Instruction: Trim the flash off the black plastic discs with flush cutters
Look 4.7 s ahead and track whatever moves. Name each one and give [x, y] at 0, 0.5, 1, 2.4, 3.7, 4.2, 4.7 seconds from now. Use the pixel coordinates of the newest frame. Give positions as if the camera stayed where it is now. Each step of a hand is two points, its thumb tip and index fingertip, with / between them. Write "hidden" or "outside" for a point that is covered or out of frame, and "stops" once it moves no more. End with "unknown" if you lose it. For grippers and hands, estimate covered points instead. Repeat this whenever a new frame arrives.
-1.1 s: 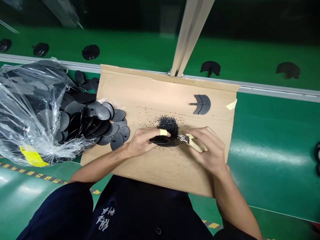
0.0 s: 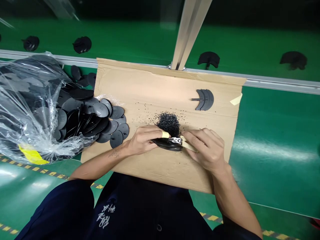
black plastic disc assembly: [167, 145] [168, 145] [169, 144] [143, 45] [118, 44] stops
yellow-handled flush cutters: [185, 143] [185, 145] [189, 141] [203, 125] [217, 129] stops
black crescent-shaped plastic piece: [209, 59] [209, 59] [209, 59] [209, 59] [234, 79] [199, 128] [178, 138]
left hand: [166, 141]/[170, 138] [166, 142]/[170, 139] [171, 146]/[173, 136] [144, 42]/[143, 39] [222, 81]/[225, 80] [124, 111]/[126, 107] [139, 110]/[137, 115]
right hand: [181, 139]/[179, 132] [181, 141]/[178, 134] [187, 137]/[182, 132] [203, 126]/[198, 120] [214, 125]/[238, 105] [193, 127]/[193, 121] [175, 133]/[178, 132]

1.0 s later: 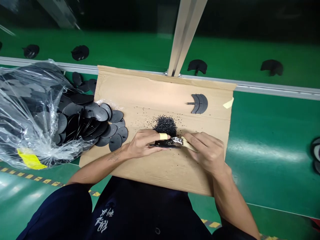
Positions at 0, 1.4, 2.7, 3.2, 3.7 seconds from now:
black plastic disc assembly: [165, 144] [140, 54] [117, 54] stops
yellow-handled flush cutters: [186, 143] [198, 127] [210, 130] stops
black crescent-shaped plastic piece: [198, 65] [198, 65] [224, 84] [194, 130] [175, 140]
left hand: [168, 148]/[170, 138] [142, 51]/[141, 48] [213, 86]/[216, 86] [122, 114]/[125, 111] [138, 114]/[135, 118]
right hand: [183, 139]/[179, 134] [198, 128]/[193, 123] [207, 127]/[228, 109] [188, 129]/[188, 124] [172, 135]/[174, 134]

